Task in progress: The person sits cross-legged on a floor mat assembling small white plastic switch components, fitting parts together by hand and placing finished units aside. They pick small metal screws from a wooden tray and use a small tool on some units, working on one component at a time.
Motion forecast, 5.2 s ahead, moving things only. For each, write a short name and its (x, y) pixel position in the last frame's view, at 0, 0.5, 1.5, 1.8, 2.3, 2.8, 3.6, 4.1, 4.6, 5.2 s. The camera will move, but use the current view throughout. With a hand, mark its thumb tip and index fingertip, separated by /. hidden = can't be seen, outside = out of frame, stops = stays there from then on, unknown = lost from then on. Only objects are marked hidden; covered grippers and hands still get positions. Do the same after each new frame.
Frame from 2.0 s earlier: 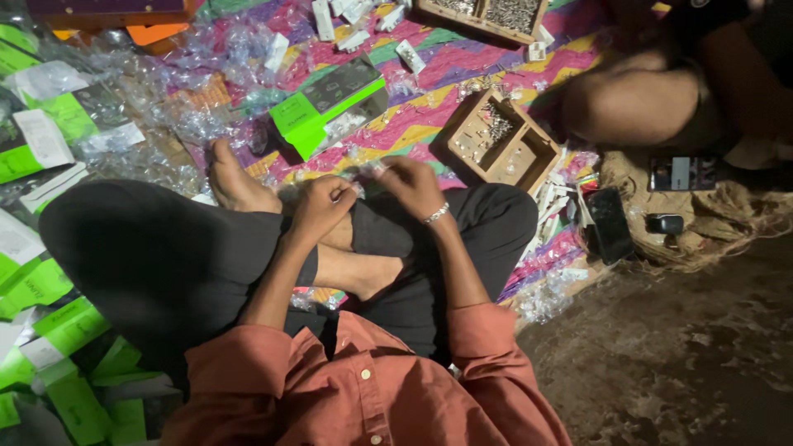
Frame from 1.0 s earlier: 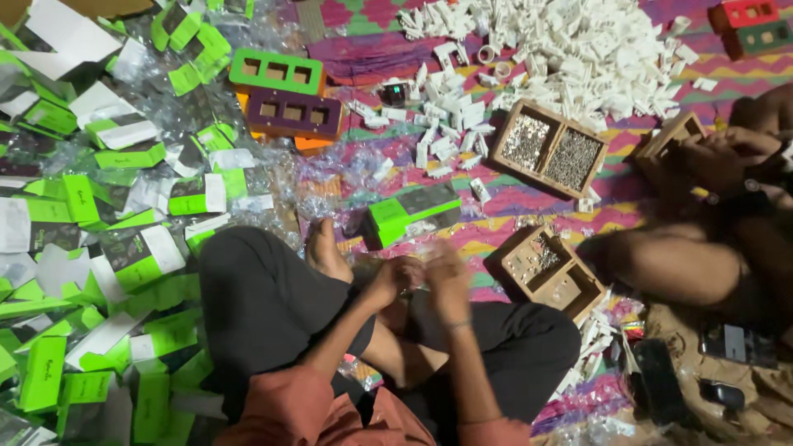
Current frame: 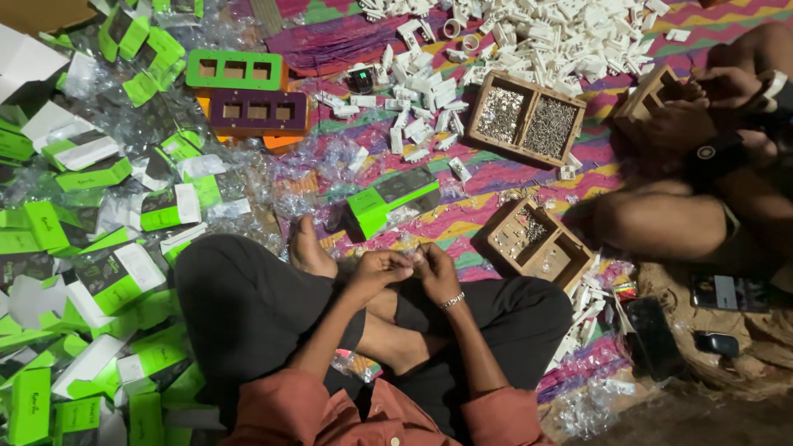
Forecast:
small yellow-handled screwdriver: (421, 254) (416, 256) (407, 265) (405, 265) (417, 245) (424, 247) hidden hidden hidden hidden
small white switch component: (410, 259) (406, 258) (398, 257) (397, 259) (405, 261) (412, 262) (413, 265) (399, 252) (378, 266) (379, 277)
left hand: (409, 268)/(410, 261) (408, 264)/(406, 264) (393, 251)/(397, 250) (393, 257)/(396, 253) (407, 276)/(411, 274) (413, 269)/(407, 270) (411, 273)/(412, 268) (392, 253)/(396, 249) (391, 255)/(394, 249) (394, 267)/(394, 263)
right hand: (414, 254)/(417, 259) (413, 255)/(413, 260) (405, 267)/(404, 258) (403, 268)/(404, 263) (417, 243)/(416, 243) (420, 252)/(422, 256) (408, 256)/(410, 248) (393, 259)/(399, 239) (456, 233)/(456, 222) (528, 238)/(531, 234)

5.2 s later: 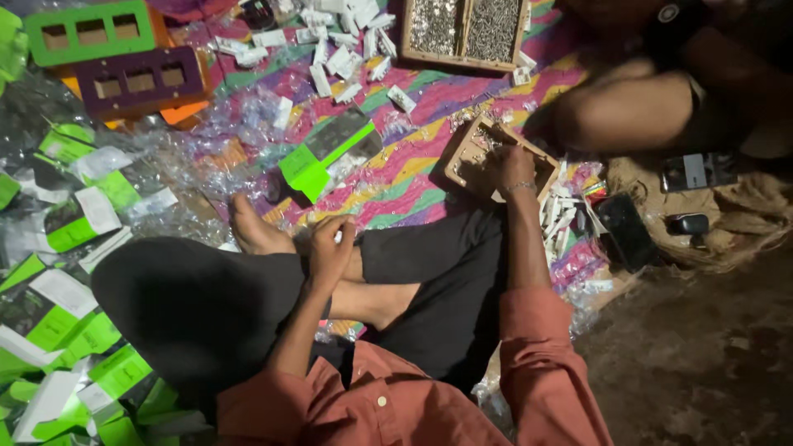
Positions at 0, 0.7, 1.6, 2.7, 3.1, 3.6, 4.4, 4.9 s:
crumpled clear plastic wrapper: hidden hidden hidden (339, 235) (245, 222) (223, 191) hidden hidden
left hand: (352, 222)/(352, 218) (350, 204)/(346, 191) (354, 195)/(347, 203) (330, 223)/(334, 212) (251, 213)/(243, 209) (271, 210)/(245, 202) (346, 211)/(347, 209) (354, 216)/(351, 212)
right hand: (488, 158)/(490, 153) (477, 168)/(488, 166) (474, 155)/(484, 160) (480, 167)/(492, 173) (489, 156)/(501, 155) (347, 234)/(333, 221) (348, 214)/(350, 219) (352, 203)/(358, 215)

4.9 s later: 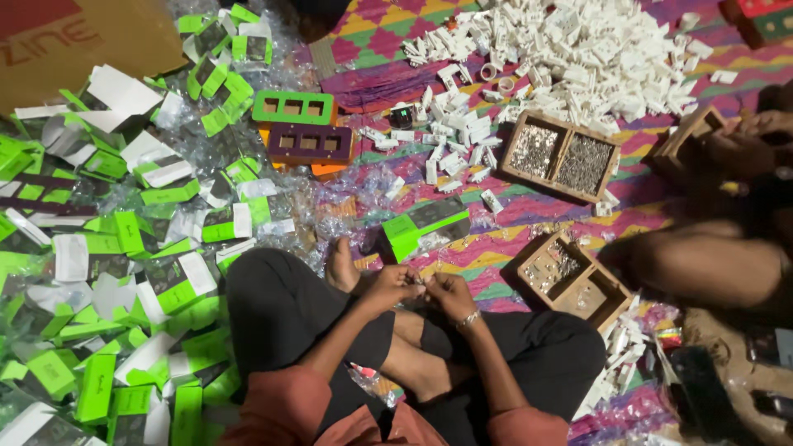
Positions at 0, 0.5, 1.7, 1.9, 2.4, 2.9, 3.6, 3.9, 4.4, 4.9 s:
small yellow-handled screwdriver: hidden (426, 277) (428, 277) (426, 281) (434, 271) (418, 284) (415, 291) (421, 283) (430, 270) (432, 274)
left hand: (423, 288)/(421, 284) (416, 277)/(418, 282) (412, 273)/(416, 280) (412, 273)/(414, 283) (418, 286)/(421, 284) (406, 269)/(410, 272) (406, 277)/(408, 276) (420, 306)/(424, 302) (425, 279)/(430, 278) (420, 295)/(414, 297)
right hand: (424, 276)/(426, 289) (421, 287)/(420, 285) (417, 292)/(426, 276) (413, 287)/(420, 287) (422, 282)/(422, 284) (420, 289)/(418, 281) (411, 289)/(413, 295) (425, 268)/(426, 280) (421, 276)/(424, 278) (425, 279)/(427, 281)

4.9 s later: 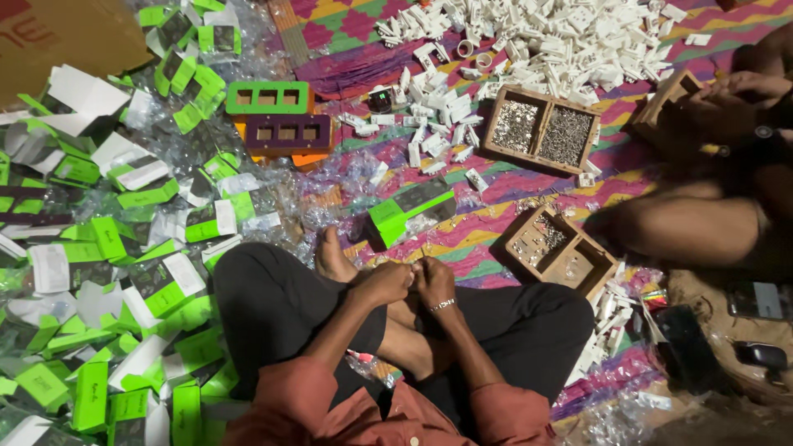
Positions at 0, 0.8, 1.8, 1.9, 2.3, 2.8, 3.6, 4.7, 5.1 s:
left hand: (412, 278)/(407, 280) (403, 264)/(402, 262) (392, 278)/(389, 254) (390, 276)/(384, 255) (387, 268)/(385, 255) (382, 258)/(382, 258) (408, 250)/(405, 245) (406, 246)/(406, 235) (421, 258)/(423, 248)
right hand: (415, 262)/(418, 263) (411, 282)/(411, 277) (535, 262)/(548, 265) (539, 263)/(550, 266) (547, 259)/(552, 255) (448, 263)/(454, 253) (434, 254)/(436, 251) (424, 268)/(424, 254) (420, 268)/(420, 264)

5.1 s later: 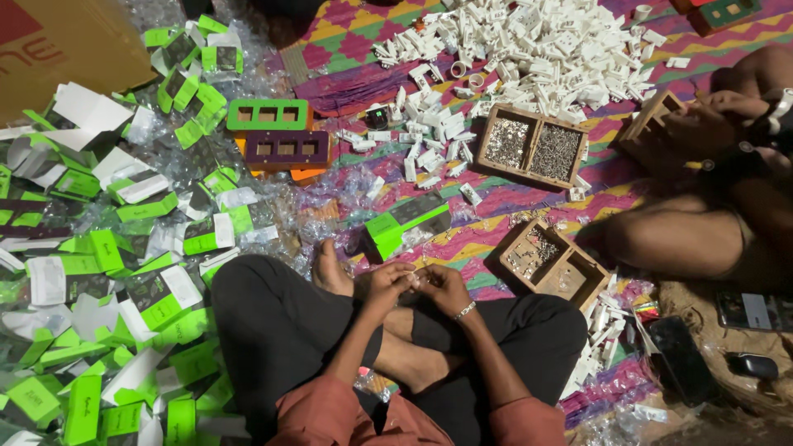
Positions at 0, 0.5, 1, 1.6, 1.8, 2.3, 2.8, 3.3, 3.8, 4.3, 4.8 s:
small yellow-handled screwdriver: hidden (426, 265) (430, 263) (425, 266) (422, 269) (417, 272) (456, 225) (457, 83) (467, 30) (452, 47) (442, 50)
small white switch component: (413, 279) (417, 276) (413, 276) (413, 275) (412, 276) (408, 274) (404, 264) (409, 268) hidden hidden hidden
left hand: (416, 271)/(418, 262) (421, 274)/(424, 271) (418, 273)/(417, 271) (417, 272)/(419, 274) (417, 272)/(419, 273) (414, 270)/(413, 278) (410, 263)/(410, 264) (419, 267)/(418, 258) (409, 266)/(410, 259) (409, 270)/(406, 263) (415, 265)/(416, 265)
right hand: (416, 282)/(416, 278) (423, 278)/(424, 279) (419, 278)/(422, 278) (417, 281)/(417, 281) (416, 284)/(417, 281) (422, 277)/(420, 275) (476, 245)/(471, 234) (477, 120)/(474, 101) (490, 72)/(485, 48) (475, 84)/(466, 66) (466, 85)/(457, 65)

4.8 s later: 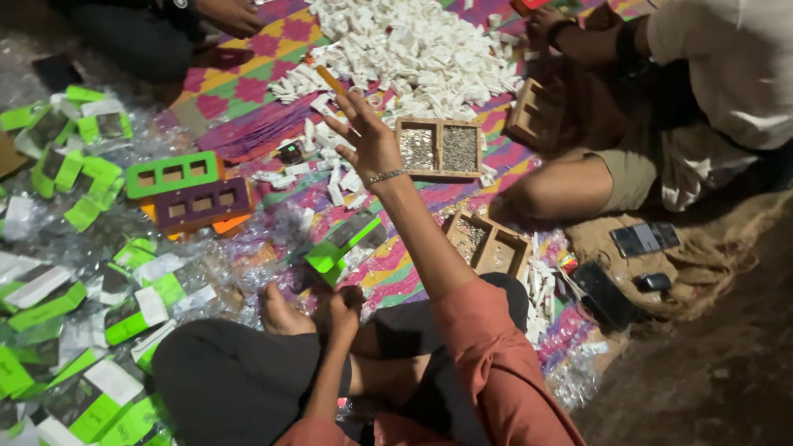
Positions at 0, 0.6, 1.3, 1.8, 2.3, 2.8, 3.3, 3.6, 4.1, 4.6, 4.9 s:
small yellow-handled screwdriver: (332, 82) (322, 94) (376, 190) (374, 285) (376, 289) (372, 296) (367, 302) (372, 281) hidden hidden hidden
left hand: (362, 285)/(363, 284) (362, 283)/(362, 285) (367, 283)/(366, 283) (367, 285)/(367, 279) (374, 297)/(376, 298) (357, 286)/(360, 297) (355, 293)/(359, 289) (376, 310)/(380, 308) (391, 332)/(389, 327) (352, 297)/(355, 295) (349, 309)/(354, 296)
right hand: (363, 109)/(350, 93) (354, 118)/(342, 103) (398, 140)/(388, 144) (379, 297)/(372, 294) (376, 293)/(378, 297) (373, 304)/(370, 298) (370, 309)/(369, 306) (374, 282)/(374, 284) (386, 271)/(388, 270) (361, 315)/(358, 302) (379, 288)/(378, 290)

